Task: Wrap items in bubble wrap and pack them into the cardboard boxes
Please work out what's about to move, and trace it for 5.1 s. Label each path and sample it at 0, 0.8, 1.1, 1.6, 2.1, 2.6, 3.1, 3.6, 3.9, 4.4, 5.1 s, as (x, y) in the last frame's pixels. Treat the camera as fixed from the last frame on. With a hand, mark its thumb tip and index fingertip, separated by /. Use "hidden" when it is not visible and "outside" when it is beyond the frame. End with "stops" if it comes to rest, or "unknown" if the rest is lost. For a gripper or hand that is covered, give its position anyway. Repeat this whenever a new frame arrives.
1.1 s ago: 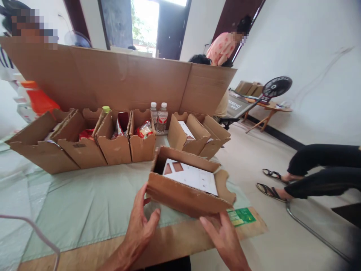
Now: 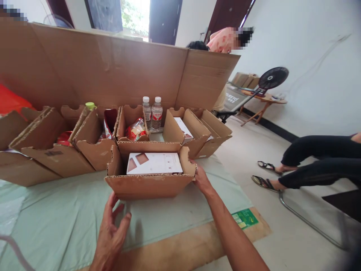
cardboard box containing a white carton: (151, 174) (178, 162) (172, 162) stops
strip of bubble wrap: hidden outside outside outside outside outside (66, 259) (111, 244) (126, 218) (134, 221) (122, 224)
left hand: (127, 208)/(115, 189) (142, 208)/(136, 183) (90, 234)/(94, 211) outside outside outside outside (77, 261)/(91, 245) (67, 262)/(79, 253) (75, 219)/(77, 212) (49, 250)/(47, 231)
right hand: (185, 166)/(183, 159) (189, 185)/(190, 179) unknown

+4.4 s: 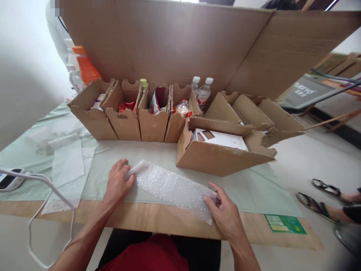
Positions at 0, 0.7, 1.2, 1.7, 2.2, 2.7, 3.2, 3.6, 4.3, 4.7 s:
strip of bubble wrap: (172, 190) (163, 188) (160, 188) (167, 188) (164, 206) (162, 194) (161, 174) (160, 176) (157, 182) (157, 184)
left hand: (131, 173)/(131, 169) (118, 186)/(114, 174) (143, 189)/(145, 177) (132, 185)/(132, 173) (125, 171)/(126, 171) (134, 198)/(150, 185) (150, 196)/(153, 180) (153, 206)/(155, 188) (149, 210)/(152, 198) (148, 199)/(150, 189)
right hand: (206, 194)/(207, 184) (218, 183)/(218, 174) (158, 194)/(156, 179) (207, 186)/(207, 178) (201, 218)/(197, 204) (178, 234)/(170, 232) (185, 209)/(182, 196) (173, 210)/(163, 206) (169, 210)/(162, 205) (167, 207)/(162, 198)

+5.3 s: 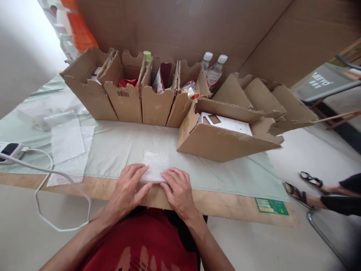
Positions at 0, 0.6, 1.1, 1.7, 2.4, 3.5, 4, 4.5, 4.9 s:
cardboard box containing a white carton: (226, 134) (226, 134) (226, 134) (226, 134) (226, 134) (226, 134) (225, 133) (211, 110) (213, 117)
strip of bubble wrap: (155, 169) (156, 170) (185, 187) (219, 114) (203, 113) (195, 120) stops
left hand: (148, 181)/(149, 169) (143, 180)/(135, 162) (174, 182)/(168, 157) (181, 162)/(181, 152) (180, 165)/(184, 159) (179, 157)/(178, 143) (201, 138)/(188, 118) (183, 132)/(168, 105) (168, 144)/(151, 113)
right hand: (163, 182)/(160, 175) (162, 176)/(161, 168) (204, 193)/(198, 185) (229, 109)/(231, 111) (207, 109)/(206, 112) (212, 102)/(206, 111) (242, 152)/(245, 145) (238, 148)/(240, 133) (239, 156)/(237, 139)

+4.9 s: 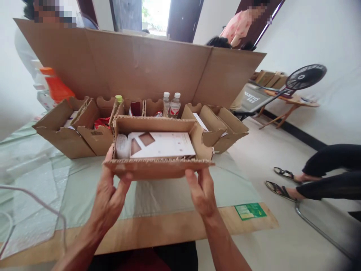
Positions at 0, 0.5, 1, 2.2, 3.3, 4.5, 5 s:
cardboard box containing a white carton: (159, 148) (178, 166) (183, 157) (174, 117) stops
cardboard box containing a red snack bag: (154, 109) (154, 109) (154, 109) (156, 129) (175, 156) (179, 149) (179, 149)
left hand: (132, 175)/(115, 150) (175, 222)/(157, 188) (195, 225)/(185, 193) (150, 219)/(156, 210) (152, 175)/(149, 164) unknown
right hand: (189, 173)/(189, 158) (207, 159)/(205, 148) (206, 153)/(195, 146) (157, 139)/(154, 140) (193, 174)/(199, 164) (49, 163)/(49, 166) (34, 144)/(36, 144)

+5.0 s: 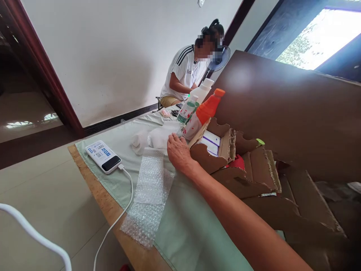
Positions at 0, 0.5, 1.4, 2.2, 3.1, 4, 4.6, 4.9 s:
strip of bubble wrap: (162, 137) (176, 155) outside outside outside outside outside outside
right hand: (170, 146)/(166, 143) (189, 185)/(182, 175) outside outside outside unknown

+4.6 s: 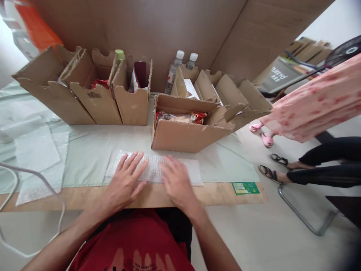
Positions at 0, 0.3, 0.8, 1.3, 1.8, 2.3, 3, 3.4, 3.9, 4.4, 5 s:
strip of bubble wrap: (155, 169) (154, 169) (158, 171) (144, 181) (134, 169) (133, 157) (133, 164) (132, 163) (135, 168) (133, 183) (193, 185)
left hand: (138, 176)/(144, 161) (139, 177)/(143, 163) (115, 170)/(112, 168) (119, 137)/(117, 124) (104, 213)/(118, 186) (120, 173)/(122, 159) (122, 186)/(125, 173) (123, 185)/(124, 173) (124, 172)/(126, 164) (131, 185)/(132, 172) (158, 160)/(158, 136)
right hand: (165, 176)/(159, 164) (184, 176)/(181, 167) (191, 171)/(192, 172) (161, 210)/(164, 186) (146, 200)/(139, 194) (149, 187)/(141, 177) (141, 180)/(136, 175) (139, 187)/(132, 182) (139, 184)/(134, 174) (143, 189)/(141, 181) (209, 178)/(208, 171)

